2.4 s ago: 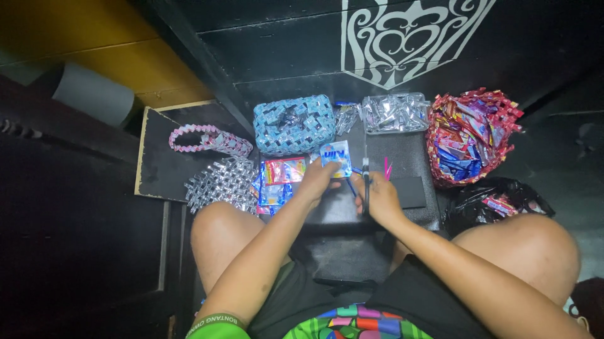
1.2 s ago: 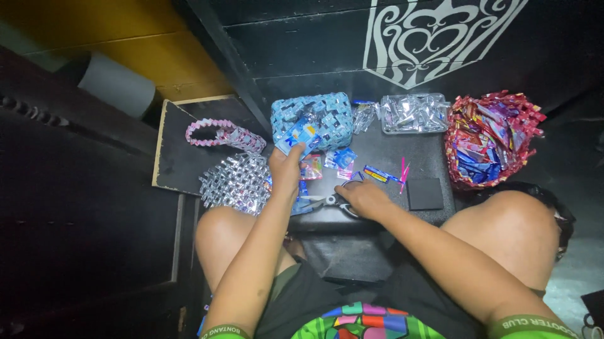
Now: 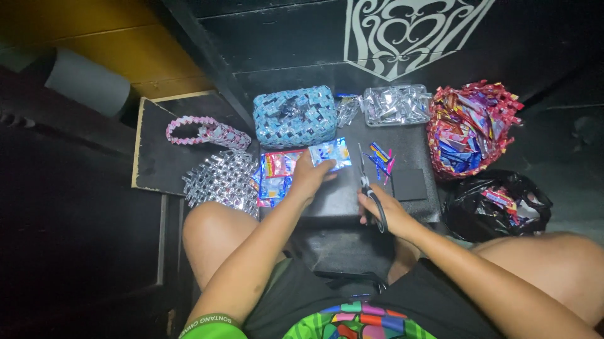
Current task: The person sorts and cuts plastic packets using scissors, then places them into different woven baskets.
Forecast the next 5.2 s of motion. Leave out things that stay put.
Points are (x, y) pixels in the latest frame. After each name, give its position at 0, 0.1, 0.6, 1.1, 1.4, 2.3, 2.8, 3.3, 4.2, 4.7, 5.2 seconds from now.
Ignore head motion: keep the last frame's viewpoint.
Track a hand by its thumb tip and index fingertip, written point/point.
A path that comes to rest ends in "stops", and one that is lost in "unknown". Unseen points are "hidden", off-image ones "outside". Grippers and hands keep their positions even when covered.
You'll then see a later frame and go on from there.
black-handled scissors: (366, 186) (367, 186) (372, 189) (375, 190) (376, 190) (374, 189) (374, 188) (357, 194) (352, 191) stops
light blue plastic packet: (330, 154) (336, 157) (346, 159) (350, 158) (350, 158) (348, 159) (337, 146) (337, 149) stops
left hand: (333, 161)/(324, 154) (338, 163)/(329, 156) (351, 165)/(339, 155) (353, 163)/(342, 152) (352, 163)/(341, 152) (351, 165)/(341, 153) (338, 152)/(331, 146) (338, 155)/(329, 151) stops
right hand: (357, 191)/(359, 192) (358, 193)/(359, 195) (364, 195)/(364, 199) (367, 195)/(367, 199) (367, 197)/(368, 199) (367, 197)/(367, 199) (364, 197)/(366, 197) (348, 201)/(350, 200) (343, 198)/(344, 198) stops

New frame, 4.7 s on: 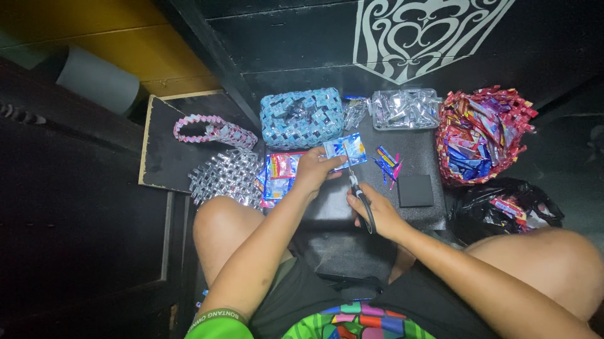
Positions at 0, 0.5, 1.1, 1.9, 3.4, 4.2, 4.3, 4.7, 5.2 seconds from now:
black-handled scissors: (357, 188) (357, 188) (358, 187) (351, 186) (353, 176) (367, 170) (370, 171) (369, 174) (366, 167)
light blue plastic packet: (344, 152) (345, 151) (348, 154) (338, 158) (336, 167) (344, 173) stops
pink plastic packet: (287, 165) (287, 165) (287, 165) (287, 165) (304, 163) (306, 162) (313, 158) (309, 166) (333, 164)
left hand: (345, 158)/(335, 154) (345, 157)/(335, 152) (348, 163)/(337, 156) (343, 166)/(334, 159) (297, 176)/(284, 162) (303, 164)/(295, 167) (305, 164)/(297, 166) (307, 176)/(300, 162) (327, 173)/(323, 163)
right hand: (349, 196)/(348, 197) (349, 197)/(350, 197) (351, 196)/(351, 196) (344, 193)/(345, 195) (346, 176)/(354, 174) (370, 184)/(377, 174) (373, 184)/(381, 173) (371, 188)/(381, 170) (365, 175)/(374, 164)

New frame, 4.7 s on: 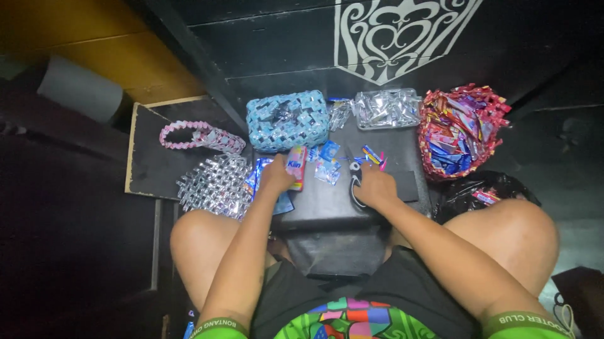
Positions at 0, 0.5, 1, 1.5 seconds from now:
pink plastic packet: (295, 168) (319, 164) (323, 175) (320, 170)
left hand: (294, 178)/(286, 164) (313, 173)/(309, 164) (312, 183)/(310, 170) (312, 174)/(309, 166)
right hand: (357, 186)/(366, 168) (350, 174)/(358, 163) (363, 183)/(368, 169) (360, 182)/(363, 165)

